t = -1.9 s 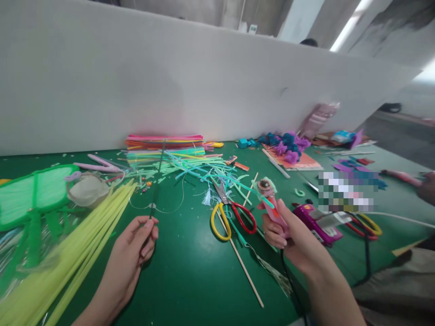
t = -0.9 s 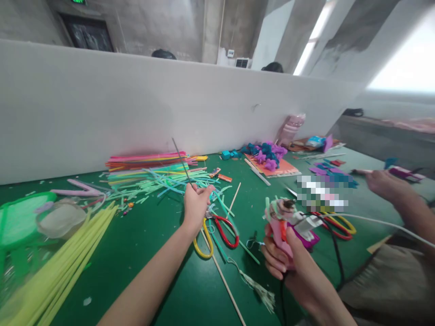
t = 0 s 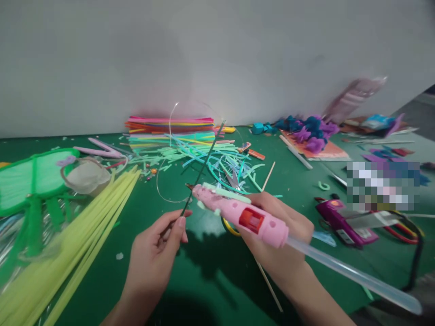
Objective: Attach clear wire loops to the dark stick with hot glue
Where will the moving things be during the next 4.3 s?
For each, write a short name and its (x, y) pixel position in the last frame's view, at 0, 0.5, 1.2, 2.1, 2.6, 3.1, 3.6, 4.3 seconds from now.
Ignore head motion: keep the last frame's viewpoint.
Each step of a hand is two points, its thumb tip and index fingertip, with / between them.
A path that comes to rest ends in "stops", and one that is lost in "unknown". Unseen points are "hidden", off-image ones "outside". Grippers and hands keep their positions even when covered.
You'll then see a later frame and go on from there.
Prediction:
pink hot glue gun: (241, 216) (241, 224) (239, 225) (239, 224) (237, 224) (239, 224) (250, 224) (236, 225)
dark stick with clear wire loops: (202, 170) (207, 181) (207, 181) (207, 178) (205, 178) (205, 177) (197, 167) (204, 169)
left hand: (188, 220)/(188, 217) (189, 223)/(193, 228) (188, 223)/(193, 222) (185, 221)/(189, 222) (185, 219)/(189, 219) (185, 219)/(189, 223) (181, 213)/(184, 209) (182, 218)/(187, 216)
right hand: (239, 209)/(242, 212) (242, 212)/(240, 219) (239, 210)/(241, 223) (239, 211)/(242, 225) (234, 212)/(241, 225) (241, 213)/(241, 226) (240, 213)/(243, 220) (238, 214)/(239, 223)

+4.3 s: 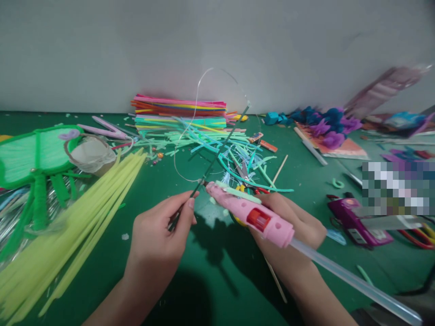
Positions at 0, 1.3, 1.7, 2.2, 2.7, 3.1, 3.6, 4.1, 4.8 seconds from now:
pink hot glue gun: (250, 214) (254, 210) (251, 211) (251, 211) (249, 212) (251, 212) (276, 213) (246, 227) (248, 224)
dark stick with clear wire loops: (219, 152) (221, 154) (218, 154) (218, 154) (217, 154) (216, 155) (187, 134) (210, 139) (214, 142)
left hand: (193, 202)/(197, 201) (195, 203)/(199, 202) (194, 202)/(199, 199) (193, 202)/(198, 198) (193, 202)/(198, 197) (193, 201)/(197, 196) (178, 185)/(177, 184) (190, 196)/(191, 199) (192, 200)/(193, 202)
right hand: (253, 203)/(254, 212) (251, 201)/(255, 210) (249, 202)/(255, 216) (250, 202)/(253, 213) (248, 204)/(253, 216) (250, 202)/(253, 214) (258, 202)/(263, 211) (246, 206)/(244, 210) (243, 207)/(245, 209)

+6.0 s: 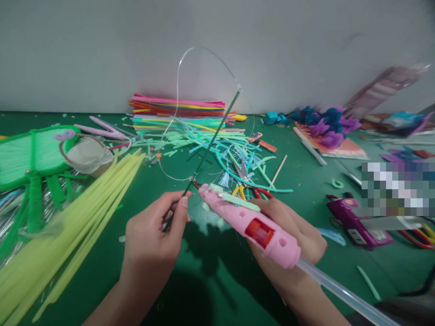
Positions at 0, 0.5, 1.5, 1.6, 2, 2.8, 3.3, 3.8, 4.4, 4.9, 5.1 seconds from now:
pink hot glue gun: (249, 226) (251, 226) (251, 223) (252, 223) (253, 222) (255, 222) (263, 217) (250, 223) (251, 225) (255, 226) (257, 226)
right hand: (242, 209)/(245, 212) (247, 211)/(248, 214) (247, 212)/(248, 212) (248, 212)/(249, 209) (248, 210)/(250, 211) (250, 208)/(254, 211) (254, 206)/(257, 212) (244, 214)/(249, 215) (246, 213)/(249, 214) (251, 212)/(247, 212) (250, 209)/(251, 210)

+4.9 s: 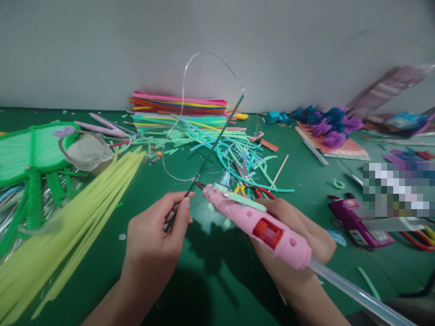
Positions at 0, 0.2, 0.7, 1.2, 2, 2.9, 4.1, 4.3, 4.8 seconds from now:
pink hot glue gun: (256, 225) (258, 226) (332, 193) (306, 198) (297, 202) stops
dark stick with clear wire loops: (215, 145) (214, 145) (207, 147) (186, 138) (211, 125) (218, 122) (215, 127) (219, 129) (227, 129)
left hand: (190, 201)/(192, 201) (189, 202)/(191, 201) (192, 196)/(190, 196) (182, 193)/(178, 178) (187, 199)/(178, 193) (190, 201)/(182, 188) (190, 202)/(181, 194) (193, 203)/(184, 195) (198, 206)/(184, 197)
right hand: (252, 212)/(248, 212) (251, 208)/(252, 209) (273, 194)/(281, 185) (311, 217)/(315, 189) (206, 200)/(209, 208) (207, 202)/(209, 212) (205, 201)/(206, 206) (203, 203)/(202, 206) (217, 189)/(197, 184)

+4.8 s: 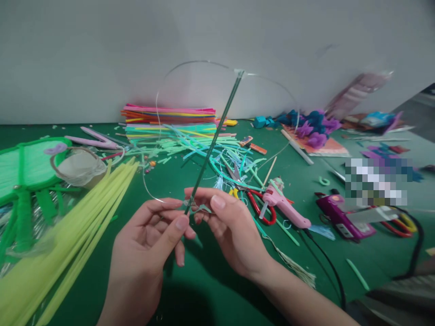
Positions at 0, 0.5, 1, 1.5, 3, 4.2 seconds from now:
dark stick with clear wire loops: (214, 141) (211, 142) (213, 142) (212, 142) (213, 141) (225, 145)
right hand: (208, 196)/(190, 193) (212, 198)/(194, 199) (211, 201)/(196, 198) (200, 209)/(194, 201) (201, 212)/(196, 201) (205, 203)/(201, 202)

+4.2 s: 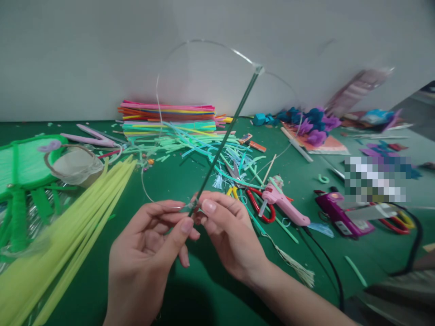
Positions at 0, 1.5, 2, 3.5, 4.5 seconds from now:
dark stick with clear wire loops: (224, 141) (229, 140) (222, 132) (198, 146) (200, 148)
left hand: (193, 216)/(178, 207) (196, 217)/(182, 209) (189, 219)/(179, 208) (189, 207)/(179, 201) (190, 207)/(179, 200)
right hand: (204, 201)/(199, 200) (199, 205)/(202, 207) (196, 214)/(199, 198) (195, 205)/(192, 191) (197, 203)/(196, 197)

